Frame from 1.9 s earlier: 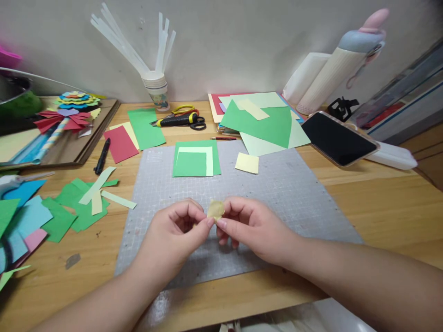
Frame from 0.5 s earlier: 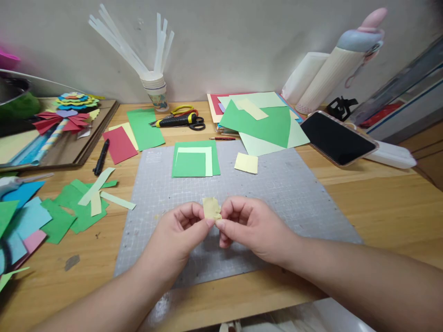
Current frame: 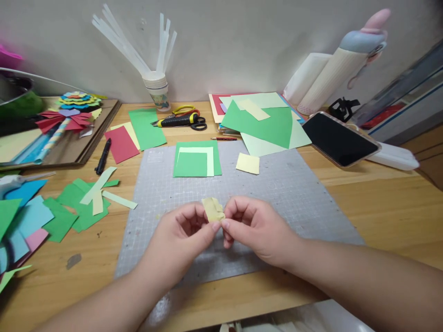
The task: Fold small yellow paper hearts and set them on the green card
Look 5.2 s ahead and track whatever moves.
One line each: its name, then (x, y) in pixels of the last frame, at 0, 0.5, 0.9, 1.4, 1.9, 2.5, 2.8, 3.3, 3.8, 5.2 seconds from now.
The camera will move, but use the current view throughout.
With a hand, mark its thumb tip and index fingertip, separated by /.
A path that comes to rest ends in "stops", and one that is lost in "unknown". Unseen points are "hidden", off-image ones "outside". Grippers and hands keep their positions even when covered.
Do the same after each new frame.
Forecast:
small folded yellow paper: (213, 210) (216, 210) (217, 208) (214, 216) (221, 230) (220, 240) (220, 244) (220, 242) (221, 238) (215, 226)
left hand: (226, 223)/(217, 229) (225, 224)/(217, 232) (212, 214)/(210, 229) (212, 216)/(209, 223) (216, 231)/(221, 238) (211, 240)/(221, 247) (211, 240)/(221, 247) (208, 236)/(211, 244) (213, 224)/(215, 230) (209, 219)/(211, 219)
right hand: (216, 224)/(228, 225) (218, 226)/(231, 229) (220, 221)/(233, 224) (223, 214)/(231, 211) (228, 232)/(232, 235) (229, 241)/(232, 245) (229, 241)/(231, 243) (228, 239)/(232, 241) (227, 230)/(230, 226) (223, 230)/(232, 236)

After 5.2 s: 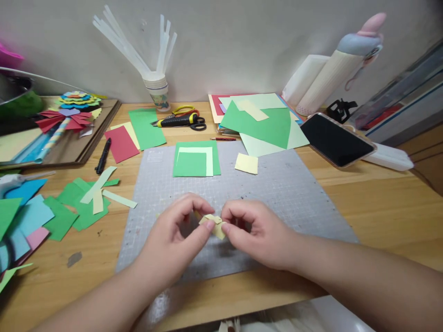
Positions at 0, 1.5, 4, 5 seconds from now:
small folded yellow paper: (215, 225) (219, 236) (216, 214) (222, 224)
left hand: (208, 219)/(211, 219) (219, 228)/(213, 237) unknown
right hand: (222, 229)/(231, 236) (223, 234)/(229, 235) (219, 211)/(228, 220) (223, 226)/(230, 234)

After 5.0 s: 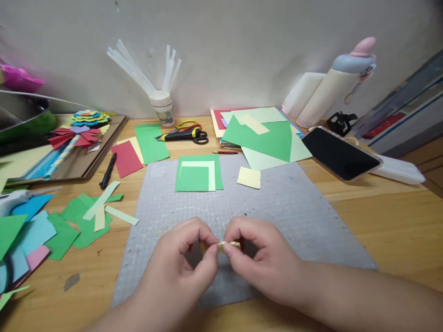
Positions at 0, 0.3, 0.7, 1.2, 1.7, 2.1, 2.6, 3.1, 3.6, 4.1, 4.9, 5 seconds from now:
small folded yellow paper: (226, 245) (225, 256) (225, 243) (228, 245) (224, 241) (224, 237) (224, 237) (214, 240) (219, 241) (218, 234) stops
left hand: (212, 244)/(215, 256) (215, 254)/(212, 267) (221, 234)/(219, 245) (228, 241)/(223, 248) (222, 232)/(214, 244) (222, 233)/(213, 241) (226, 238)/(218, 249) (230, 243)/(214, 252) (225, 235)/(215, 245) stops
right hand: (227, 248)/(234, 257) (229, 261)/(235, 273) (221, 238)/(230, 243) (223, 242)/(231, 249) (222, 242)/(224, 246) (222, 234)/(230, 245) (225, 237)/(230, 251) (221, 243)/(229, 250) (222, 239)/(230, 245) (219, 241)/(226, 244) (220, 236)/(232, 245) (221, 238)/(233, 248)

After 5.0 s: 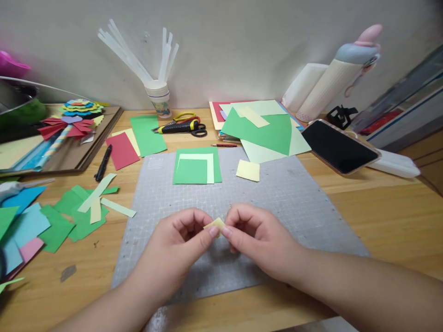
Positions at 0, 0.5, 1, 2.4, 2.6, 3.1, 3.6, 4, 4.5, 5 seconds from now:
small folded yellow paper: (217, 226) (220, 239) (221, 236) (222, 237) (218, 231) (217, 231) (220, 233) (220, 233) (223, 239) (222, 229)
left hand: (223, 225)/(214, 234) (232, 235)/(220, 247) (231, 236)/(222, 246) (230, 233)/(218, 245) (225, 227)/(215, 240) (222, 225)/(213, 239) (229, 238)/(218, 241) (234, 241)/(218, 241) (225, 224)/(218, 232) (217, 218)/(215, 232)
right hand: (219, 228)/(231, 238) (219, 238)/(231, 244) (224, 228)/(235, 241) (221, 228)/(233, 242) (223, 224)/(233, 240) (221, 228)/(231, 244) (226, 230)/(236, 242) (222, 225)/(230, 239) (221, 230)/(233, 244) (223, 226)/(232, 237)

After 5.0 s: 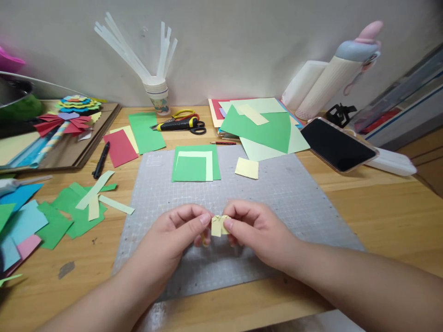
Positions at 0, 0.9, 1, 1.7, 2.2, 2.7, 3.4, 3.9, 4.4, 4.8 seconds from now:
small folded yellow paper: (220, 225) (222, 230) (221, 230) (220, 227) (219, 228) (220, 229) (220, 225) (222, 231) (224, 226) (224, 249)
left hand: (216, 214)/(214, 228) (221, 226)/(214, 236) (221, 225)/(211, 236) (223, 227)/(213, 238) (222, 227)/(211, 241) (223, 228)/(211, 245) (222, 228)/(211, 240) (221, 227)/(216, 239) (219, 221)/(215, 234) (219, 240)/(210, 254)
right hand: (221, 222)/(230, 233) (223, 227)/(233, 239) (221, 228)/(231, 240) (220, 226)/(231, 239) (219, 227)/(230, 239) (219, 228)/(227, 240) (218, 228)/(226, 236) (221, 234)/(228, 241) (222, 227)/(229, 235) (219, 242)/(226, 244)

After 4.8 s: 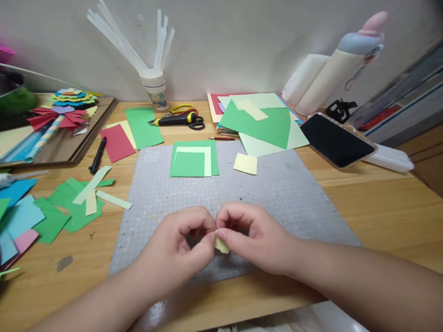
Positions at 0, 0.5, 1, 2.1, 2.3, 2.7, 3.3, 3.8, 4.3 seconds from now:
small folded yellow paper: (221, 243) (217, 237) (218, 241) (214, 227) (213, 227) (213, 222) stops
left hand: (217, 234)/(207, 248) (213, 228)/(209, 238) (206, 235)/(204, 243) (217, 224)/(209, 235) (218, 223)/(210, 234) (221, 220)/(213, 226) (222, 219)/(218, 226) (222, 220)/(215, 226) (222, 223)/(217, 226)
right hand: (217, 237)/(223, 238) (216, 231)/(223, 236) (222, 236)/(230, 244) (216, 225)/(224, 234) (215, 222)/(222, 233) (214, 219)/(223, 229) (217, 217)/(223, 229) (215, 224)/(226, 231) (218, 219)/(225, 229)

